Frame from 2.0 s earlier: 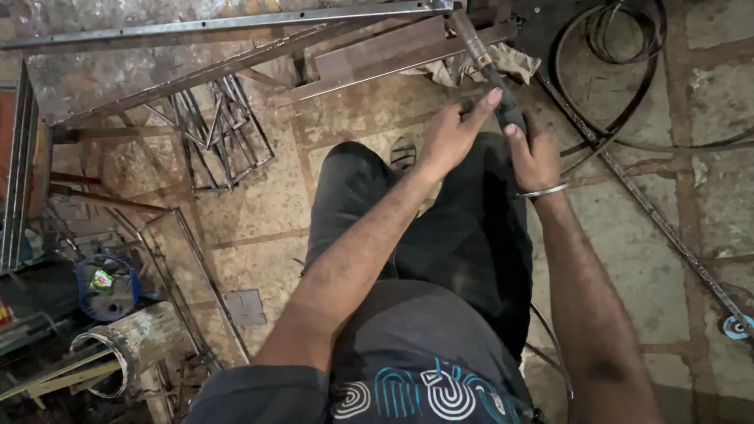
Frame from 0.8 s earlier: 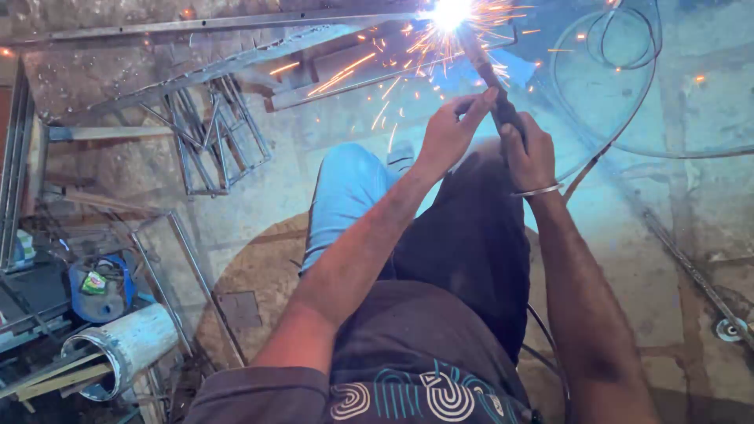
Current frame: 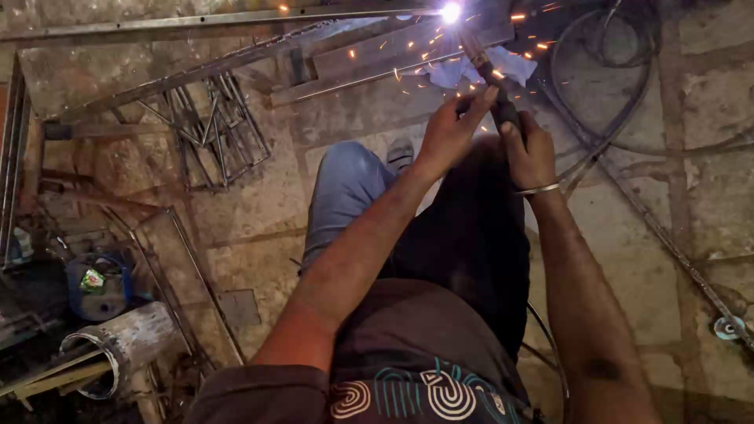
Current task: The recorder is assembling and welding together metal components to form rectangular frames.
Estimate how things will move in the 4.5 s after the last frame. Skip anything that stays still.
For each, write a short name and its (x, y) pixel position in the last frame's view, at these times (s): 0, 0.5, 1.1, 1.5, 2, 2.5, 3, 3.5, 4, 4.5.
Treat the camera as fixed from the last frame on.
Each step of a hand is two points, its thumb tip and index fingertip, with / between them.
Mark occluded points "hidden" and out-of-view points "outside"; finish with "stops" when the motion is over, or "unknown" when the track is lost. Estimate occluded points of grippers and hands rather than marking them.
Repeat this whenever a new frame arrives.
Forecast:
welding torch: (495, 85) (495, 80) (572, 120) (524, 75) (584, 128) (610, 140) (568, 121) (517, 82) (486, 66) (486, 62)
rectangular metal frame: (230, 19) (230, 19) (227, 23) (216, 36) outside outside outside outside hidden hidden
left hand: (491, 94)/(491, 101) (491, 91)/(494, 100) (388, 28)/outside (368, 53)/(364, 18) (330, 2)/outside outside outside (383, 7)/outside (491, 92)/(481, 90) (496, 88)/(487, 89)
right hand: (505, 121)/(507, 125) (505, 117)/(505, 121) (573, 154)/(562, 140) (520, 94)/(539, 104) (589, 160)/(585, 167) (610, 167)/(602, 175) (569, 154)/(570, 161) (525, 120)/(532, 110) (497, 111)/(513, 92) (498, 107)/(508, 94)

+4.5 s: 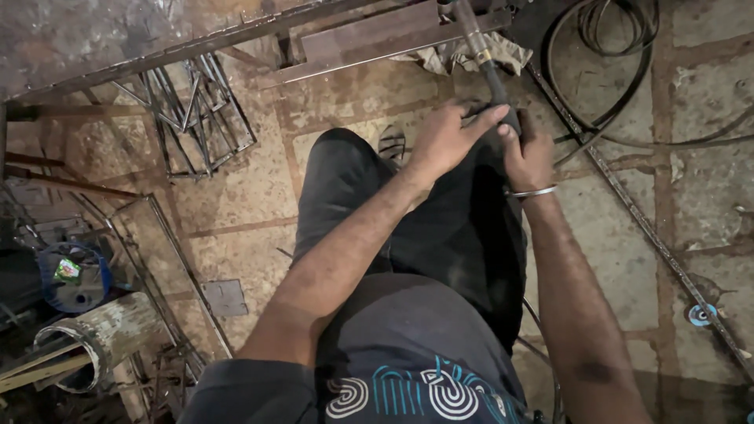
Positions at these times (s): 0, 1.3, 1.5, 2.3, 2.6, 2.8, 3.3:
welding torch: (492, 80) (491, 73) (495, 77) (492, 77) (492, 77) (495, 75) (571, 119)
left hand: (505, 112)/(492, 107) (506, 110)/(493, 104) (503, 110)/(489, 103) (502, 109)/(489, 106) (502, 109)/(488, 106) (503, 108)/(491, 107) outside
right hand: (501, 124)/(511, 110) (501, 122)/(511, 108) (500, 121)/(510, 110) (501, 118)/(506, 118) (500, 118)/(504, 118) (507, 122)/(510, 109) (569, 151)/(560, 150)

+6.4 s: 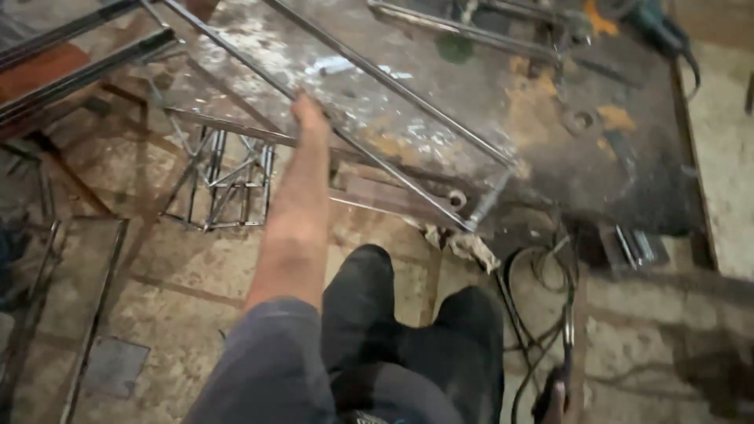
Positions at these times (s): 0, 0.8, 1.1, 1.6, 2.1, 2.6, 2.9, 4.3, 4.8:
welding torch: hidden (571, 363) (554, 352) (550, 341) (499, 271) (491, 238) stops
rectangular metal frame: (336, 88) (363, 98) (375, 79) (363, 81) (366, 108) (366, 108) (366, 108) hidden hidden
left hand: (294, 89)/(309, 104) (409, 207)/(407, 187) (435, 181)/(421, 159) (454, 174)/(452, 146) (471, 228)/(450, 198) (504, 265)/(485, 270) (503, 262)/(481, 268) stops

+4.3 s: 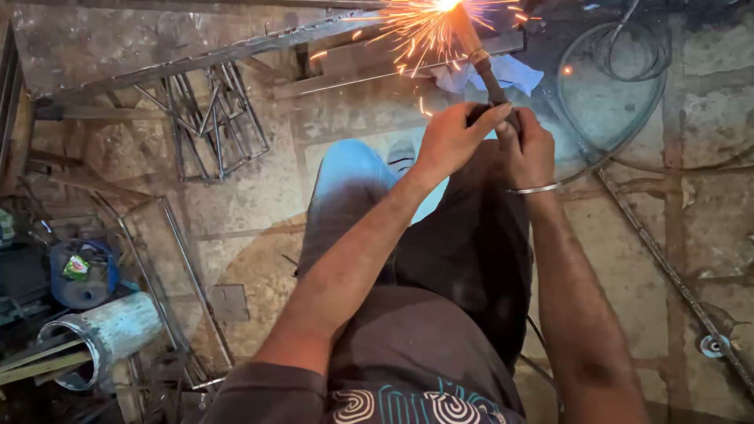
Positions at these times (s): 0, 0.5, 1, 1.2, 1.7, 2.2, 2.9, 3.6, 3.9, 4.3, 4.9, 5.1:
welding torch: (489, 80) (486, 81) (490, 83) (490, 85) (489, 90) (493, 85) (545, 136) (583, 152) (597, 152) (555, 151) (509, 111) (494, 99)
rectangular metal frame: hidden hidden hidden hidden hidden hidden (237, 12) outside outside outside outside (401, 7)
left hand: (506, 111)/(492, 120) (504, 112)/(493, 121) (504, 113)/(497, 118) (505, 114)/(495, 118) (503, 116)/(492, 126) (503, 115)/(495, 113) (387, 51)/(390, 25) outside outside outside (407, 17)/(385, 1) (470, 95)/(462, 95)
right hand: (498, 120)/(508, 116) (497, 120)/(505, 120) (498, 124)/(507, 117) (498, 124)/(506, 118) (498, 128)/(505, 119) (500, 123)/(506, 124) (551, 166)/(554, 167) (582, 176)/(578, 171) (595, 180)/(587, 191) (557, 177)/(551, 176) (515, 144)/(526, 132) (504, 138)/(518, 128)

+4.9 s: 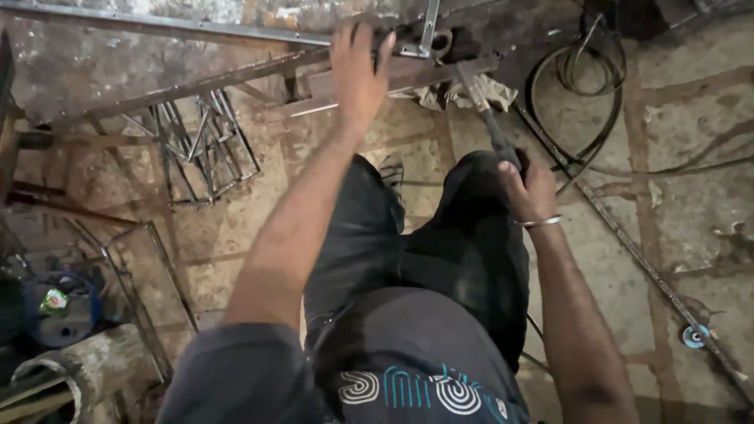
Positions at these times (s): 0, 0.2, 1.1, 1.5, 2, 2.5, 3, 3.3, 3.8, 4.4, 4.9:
welding torch: (495, 130) (480, 118) (472, 109) (476, 109) (473, 110) (474, 111) (475, 110) (474, 109) (475, 112) (520, 128) (553, 153)
rectangular metal frame: (224, 28) (392, 35) (392, 35) (392, 35) (392, 35) (392, 35) (392, 35) (392, 35) (392, 35) (392, 35) (269, 12)
left hand: (396, 42)/(374, 28) (459, 117)/(451, 115) (494, 129)/(482, 138) (496, 128)/(485, 131) (493, 129)/(481, 137) (495, 129)/(490, 132) (496, 127)/(486, 131) (496, 126)/(488, 138) (494, 126)/(487, 132) (431, 101)/(437, 102) (364, 31)/(379, 27)
right hand: (502, 161)/(511, 149) (491, 155)/(504, 145) (484, 152)/(501, 137) (486, 151)/(499, 134) (487, 151)/(499, 138) (488, 151)/(500, 137) (488, 150)/(500, 136) (488, 149)/(499, 136) (487, 149)/(499, 139) (517, 159)/(523, 153) (560, 183)/(559, 195)

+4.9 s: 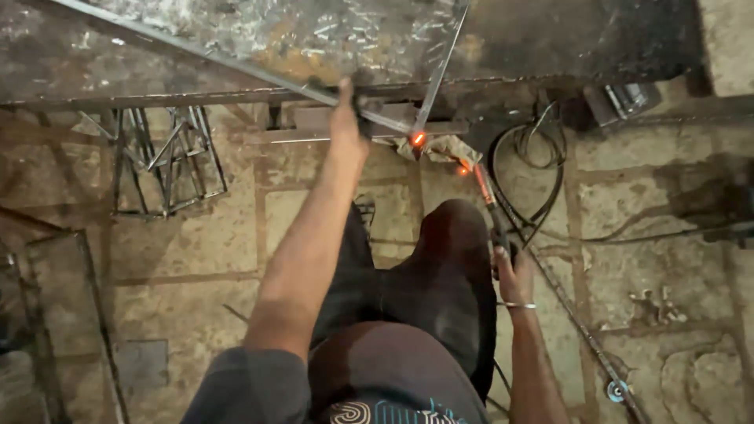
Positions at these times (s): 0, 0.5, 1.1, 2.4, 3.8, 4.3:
welding torch: (495, 217) (500, 208) (517, 209) (493, 117) (534, 105) (521, 105)
rectangular metal frame: (259, 47) (246, 73) (333, 87) (545, 101) (583, 98) (580, 100)
left hand: (343, 81)/(356, 81) (231, 115)/(254, 124) outside/(270, 1) (551, 232)/(554, 201) (566, 247)/(553, 218) (563, 241)/(552, 212)
right hand: (500, 244)/(497, 253) (505, 236)/(502, 236) (520, 236)/(514, 236) (499, 156)/(510, 150) (535, 149)/(551, 147) (531, 162)/(539, 139)

